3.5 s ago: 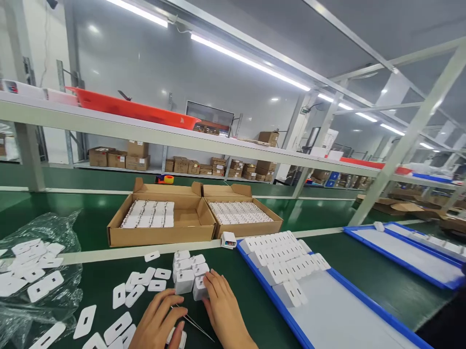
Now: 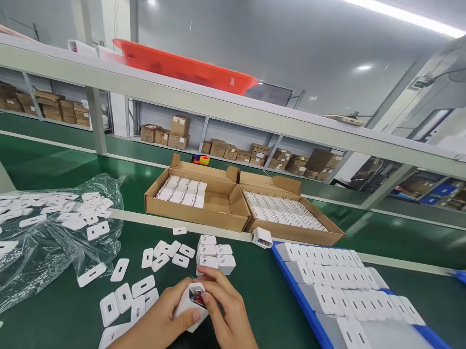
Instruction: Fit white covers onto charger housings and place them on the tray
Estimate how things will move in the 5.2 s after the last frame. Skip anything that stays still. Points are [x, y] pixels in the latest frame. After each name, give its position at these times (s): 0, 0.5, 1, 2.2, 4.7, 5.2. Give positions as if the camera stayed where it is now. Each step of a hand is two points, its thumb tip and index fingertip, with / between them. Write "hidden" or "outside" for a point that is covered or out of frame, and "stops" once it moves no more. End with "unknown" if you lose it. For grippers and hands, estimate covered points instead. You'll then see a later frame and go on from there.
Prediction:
white charger housing: [190, 306] [184, 302] [182, 301] [191, 288] outside outside
white slotted cover: [199, 288] [194, 293] [190, 288] [191, 291] outside outside
left hand: [198, 307]/[202, 286] [190, 306]/[192, 282] [182, 299]/[185, 289] [189, 286]/[198, 277] unknown
right hand: [204, 292]/[190, 287] [203, 299]/[192, 292] [186, 315]/[192, 271] [195, 299]/[192, 280] outside outside/[362, 342]

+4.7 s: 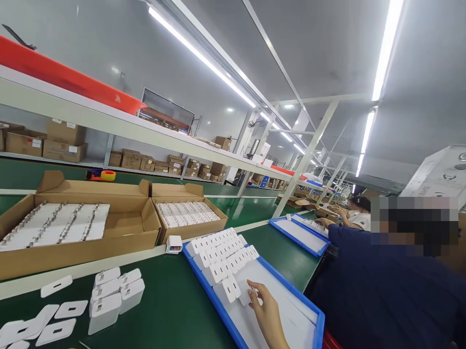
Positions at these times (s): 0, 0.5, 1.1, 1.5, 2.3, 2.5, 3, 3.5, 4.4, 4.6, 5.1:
white charger housing: [244, 294] [236, 285] [230, 274] stops
white slotted cover: [247, 291] [238, 283] [232, 274] stops
white charger housing: [132, 295] [132, 295] [132, 295] [96, 332] outside outside outside outside outside outside outside
white slotted cover: hidden hidden hidden hidden [102, 302] [89, 347] outside [103, 343] [91, 336] [97, 328] outside
right hand: [250, 289]/[245, 284] [242, 283]/[233, 276] [144, 303]/[132, 278] [107, 307]/[107, 308] [77, 321]/[78, 308] outside outside [84, 338]/outside [96, 328]/[88, 332] [98, 320]/[92, 316] [90, 331]/[87, 340]

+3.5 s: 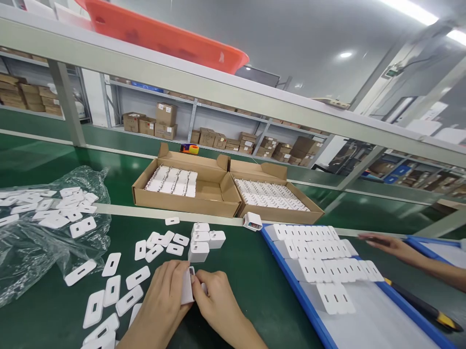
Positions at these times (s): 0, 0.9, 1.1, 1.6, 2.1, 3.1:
white slotted cover: [204, 288] [200, 280] [203, 276] [196, 288] [189, 277] [188, 287]
left hand: [183, 285]/[192, 267] [198, 296]/[197, 270] [196, 297]/[194, 266] [190, 299]/[193, 270] [182, 285]/[181, 277] [186, 278]/[191, 273]
right hand: [192, 276]/[203, 297] [203, 276]/[198, 275] [205, 271]/[199, 264] [200, 276]/[197, 281] [194, 292]/[191, 277] [199, 278]/[190, 262]

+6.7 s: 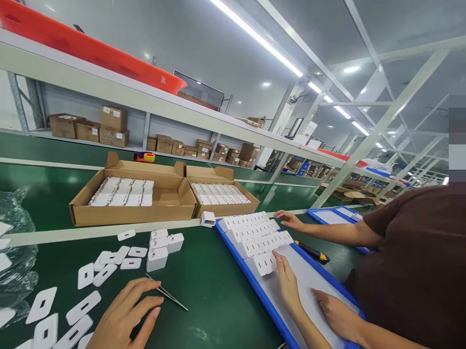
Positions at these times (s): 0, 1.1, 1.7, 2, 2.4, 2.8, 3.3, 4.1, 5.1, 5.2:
white charger housing: [273, 262] [271, 252] stops
white charger housing: [175, 242] [180, 237] [123, 263] [132, 268] [145, 294] [139, 311] [147, 287] [143, 294] [136, 291] [133, 293]
white slotted cover: hidden hidden [130, 315] [160, 267] [166, 283] [161, 301] [165, 283] [156, 274] [141, 289] [138, 293]
left hand: [155, 307]/[163, 304] [145, 286]/[145, 249] [130, 265]/[129, 257] [140, 275]/[143, 259] [149, 317]/[146, 299] [143, 331]/[137, 317] [140, 292]/[148, 270] [158, 293]/[153, 294] [141, 287]/[146, 287] [136, 290]/[141, 285]
right hand: [278, 258]/[271, 252] [184, 230]/[185, 232] [124, 328]/[121, 310] [156, 256]/[154, 259] [155, 293]/[160, 292] [154, 301]/[161, 309] [156, 280]/[166, 286] [161, 273]/[154, 273] [140, 293]/[143, 279] [144, 289]/[140, 274]

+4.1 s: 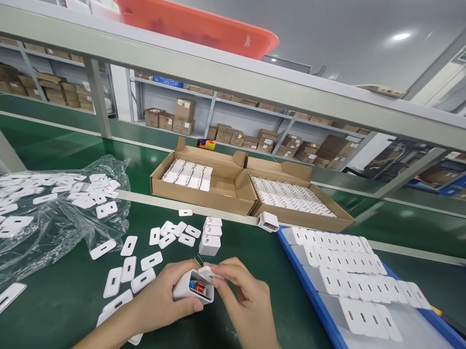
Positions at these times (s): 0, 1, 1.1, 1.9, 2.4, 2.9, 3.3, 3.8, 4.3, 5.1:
white charger housing: [193, 288] [187, 282] [185, 284] [201, 268] [198, 267] [197, 267] [180, 248] [182, 255] [182, 255] [182, 272]
white slotted cover: [208, 274] [192, 284] [189, 287] [201, 283] [197, 279] [197, 274] [180, 243] [182, 249] [182, 250] [184, 289]
metal tweezers: [199, 261] hidden hidden hidden hidden hidden [200, 269] [237, 261] [238, 257] [203, 306]
left hand: [208, 300]/[202, 292] [193, 284]/[196, 283] [188, 286]/[192, 279] [201, 272]/[200, 252] [196, 269]/[199, 253] [195, 266]/[200, 253] [178, 237]/[180, 246] [178, 239]/[185, 246] [179, 241]/[184, 250] [176, 284]/[177, 263]
right hand: [213, 276]/[206, 273] [191, 289]/[194, 272] [195, 288]/[192, 265] [207, 276]/[202, 266] [204, 278]/[202, 260] [210, 276]/[206, 254] [213, 276]/[204, 283] [238, 244]/[242, 236] [234, 253]/[229, 246] [214, 334]/[196, 333]

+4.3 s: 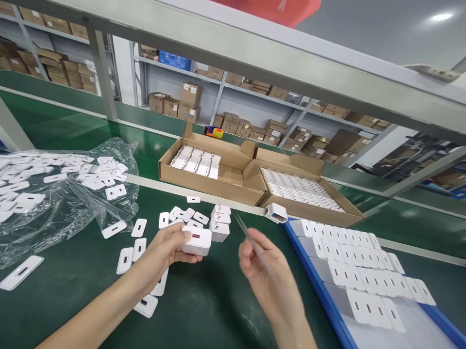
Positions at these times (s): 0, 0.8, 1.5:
white charger housing: [197, 241] [199, 258] [197, 252]
white slotted cover: [197, 237] [202, 274] [197, 250]
metal tweezers: [255, 247] [228, 292] [294, 295]
left hand: [194, 227]/[197, 237] [194, 269]/[195, 249] [196, 240]/[197, 243]
right hand: [252, 243]/[245, 236] [250, 325]/[222, 319] [267, 285]/[246, 292]

